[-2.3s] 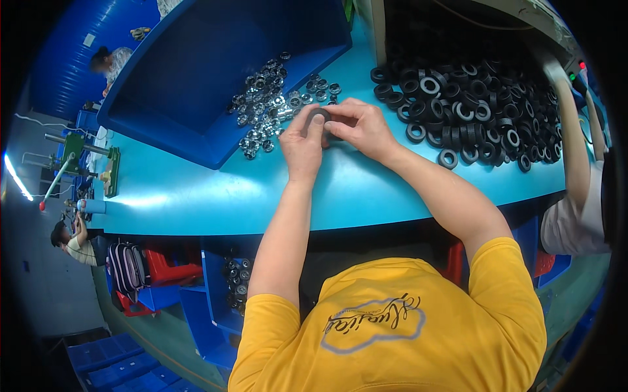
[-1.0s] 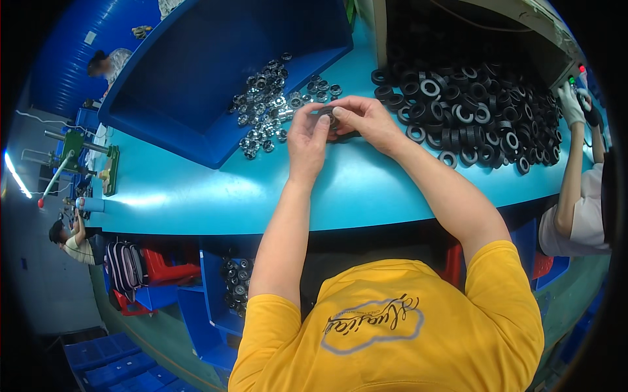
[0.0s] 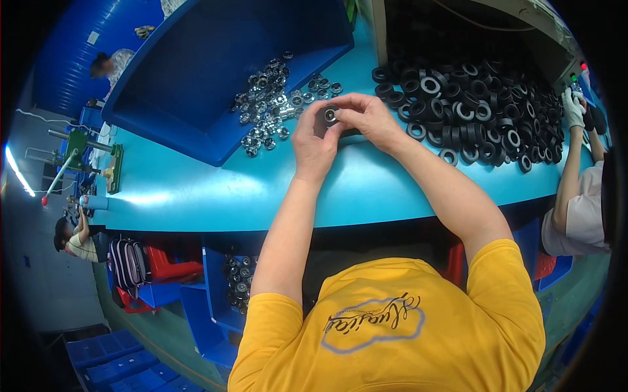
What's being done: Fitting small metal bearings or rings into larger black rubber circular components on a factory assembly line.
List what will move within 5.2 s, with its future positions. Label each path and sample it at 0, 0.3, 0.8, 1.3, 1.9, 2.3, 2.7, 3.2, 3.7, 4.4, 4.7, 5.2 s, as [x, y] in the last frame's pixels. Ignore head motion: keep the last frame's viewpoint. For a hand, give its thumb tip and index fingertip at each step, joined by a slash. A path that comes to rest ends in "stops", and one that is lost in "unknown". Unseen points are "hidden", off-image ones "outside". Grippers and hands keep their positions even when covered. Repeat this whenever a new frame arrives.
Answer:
black rubber ring: [329, 117] [326, 114] [223, 260] hidden hidden hidden hidden hidden hidden hidden hidden hidden
small metal bearing: [331, 116] [326, 113] [223, 259] hidden hidden hidden hidden hidden hidden hidden hidden hidden
black rubber ring: hidden hidden [367, 115] [328, 119] [323, 114] [319, 114] [327, 120] [325, 123] [322, 122] [312, 118] stops
small metal bearing: hidden hidden hidden hidden hidden [334, 106] [340, 110] [347, 110] [343, 106] [340, 101] [337, 102] [326, 116]
left hand: [341, 123]/[327, 104] [339, 120]/[322, 103] [233, 260]/[212, 249] [302, 142]/[308, 127] [320, 117]/[320, 96] [309, 116]/[315, 98] [345, 127]/[323, 108] [344, 127]/[323, 113] [338, 125]/[319, 111] [296, 119]/[313, 103] [295, 120]/[313, 102] [305, 121]/[314, 102]
right hand: [337, 113]/[330, 106] [343, 105]/[334, 96] [366, 109]/[364, 88] [340, 131]/[323, 84] [335, 128]/[325, 85] [345, 112]/[330, 85] [344, 120]/[336, 107] [346, 117]/[343, 103] [340, 114]/[333, 96] [340, 109]/[335, 92] [339, 110]/[330, 95] [328, 126]/[322, 108]

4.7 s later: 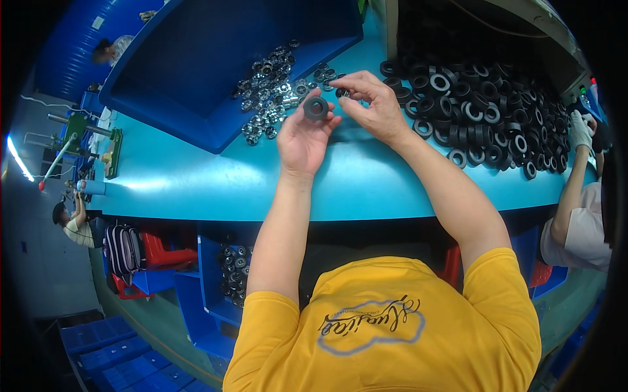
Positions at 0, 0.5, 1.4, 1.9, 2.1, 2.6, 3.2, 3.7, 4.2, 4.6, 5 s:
small metal bearing: [342, 93] [330, 107] [323, 110] [330, 111] [330, 112] [332, 108] hidden hidden hidden hidden hidden
left hand: [297, 109]/[317, 92] [308, 111]/[319, 92] [316, 107]/[325, 96] [325, 106]/[330, 94] [322, 106]/[327, 94] [310, 107]/[320, 95] [333, 109]/[331, 97] [319, 108]/[319, 100] [325, 108]/[323, 92] [327, 108]/[324, 94] [319, 106]/[322, 94]
right hand: [344, 101]/[336, 86] [332, 118]/[326, 98] [328, 116]/[326, 95] [332, 114]/[334, 102] [331, 117]/[331, 102] [332, 119]/[335, 101] [334, 120]/[337, 105] [328, 125]/[322, 110] [332, 111]/[328, 105] stops

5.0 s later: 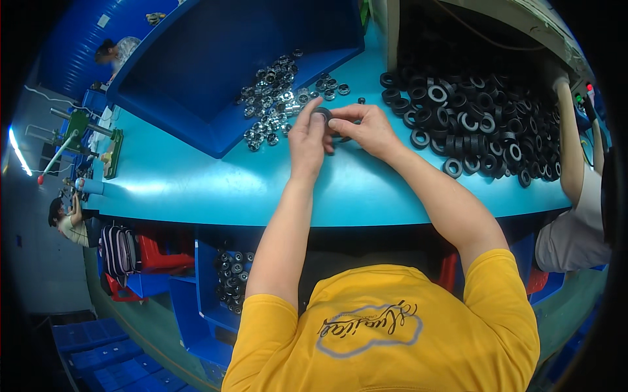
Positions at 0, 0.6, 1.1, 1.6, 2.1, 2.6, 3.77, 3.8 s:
black rubber ring: [321, 118] [328, 113] [332, 116] [335, 119] [237, 210] hidden hidden hidden
small metal bearing: hidden [330, 113] [333, 116] [337, 118] [238, 208] hidden hidden hidden
black rubber ring: hidden hidden hidden hidden [392, 92] [353, 94] [309, 107] [309, 107]
left hand: [320, 115]/[323, 103] [339, 123]/[325, 101] [343, 128]/[329, 103] [346, 131]/[337, 104] [251, 214]/[232, 198] [280, 200]/[271, 178] [305, 118]/[302, 91] [305, 118]/[301, 91]
right hand: [334, 123]/[330, 117] [335, 114]/[333, 113] [335, 115]/[334, 112] [341, 105]/[336, 104] [389, 94]/[391, 83] [350, 107]/[351, 90] [345, 134]/[343, 103] [343, 138]/[341, 107]

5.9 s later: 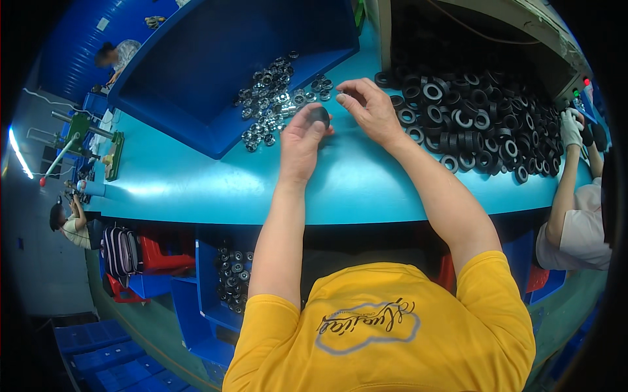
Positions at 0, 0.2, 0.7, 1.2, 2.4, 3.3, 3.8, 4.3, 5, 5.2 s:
black rubber ring: [318, 118] [323, 121] [322, 124] [322, 124] [334, 134] [324, 123] [317, 118] stops
left hand: [324, 122]/[320, 106] [340, 126]/[321, 110] [340, 127]/[321, 115] [340, 128]/[320, 115] [352, 148]/[329, 126] [335, 128]/[327, 114] [309, 130]/[316, 101] [313, 131]/[320, 101] stops

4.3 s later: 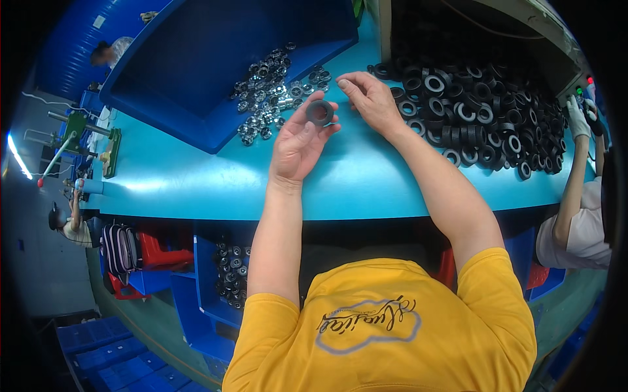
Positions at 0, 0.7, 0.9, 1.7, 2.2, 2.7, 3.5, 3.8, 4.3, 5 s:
black rubber ring: [320, 113] [320, 111] [320, 110] [328, 121] [328, 121] [326, 122] [333, 109] [347, 106] [340, 105] [345, 105]
left hand: [311, 124]/[318, 93] [312, 122]/[313, 95] [314, 122]/[314, 95] [301, 121]/[301, 104] [333, 125]/[317, 107] [339, 130]/[322, 111] [320, 106]/[335, 101] [331, 103]/[348, 95] [329, 102]/[342, 91] [335, 104]/[350, 93]
right hand: [342, 84]/[340, 82] [340, 85]/[339, 83] [340, 85]/[339, 83] [343, 83]/[342, 81] [345, 80]/[344, 80] [342, 80]/[342, 80] [369, 107]/[367, 99] [357, 105]/[356, 83] [363, 94]/[369, 82] [355, 112]/[351, 94]

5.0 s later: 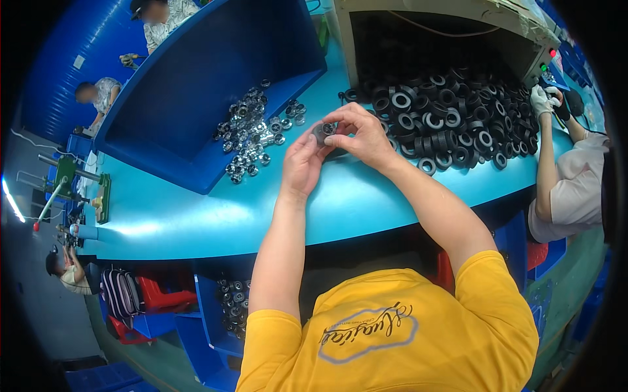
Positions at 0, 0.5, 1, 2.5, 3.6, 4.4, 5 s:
black rubber ring: [322, 134] [319, 134] [323, 138] [316, 139] [327, 144] [335, 144] [336, 145]
small metal bearing: [329, 128] [329, 130] [333, 138] [323, 139] [330, 141] [335, 142] hidden
left hand: [312, 134]/[325, 122] [312, 135]/[322, 121] [330, 139]/[333, 124] [320, 137]/[321, 126] [337, 151]/[328, 126] [341, 154]/[331, 129] [340, 155]/[331, 129]
right hand: [331, 139]/[326, 123] [329, 142]/[327, 122] [333, 143]/[335, 129] [325, 146]/[319, 137] [328, 141]/[327, 136] [331, 147]/[334, 137] [332, 148]/[334, 140]

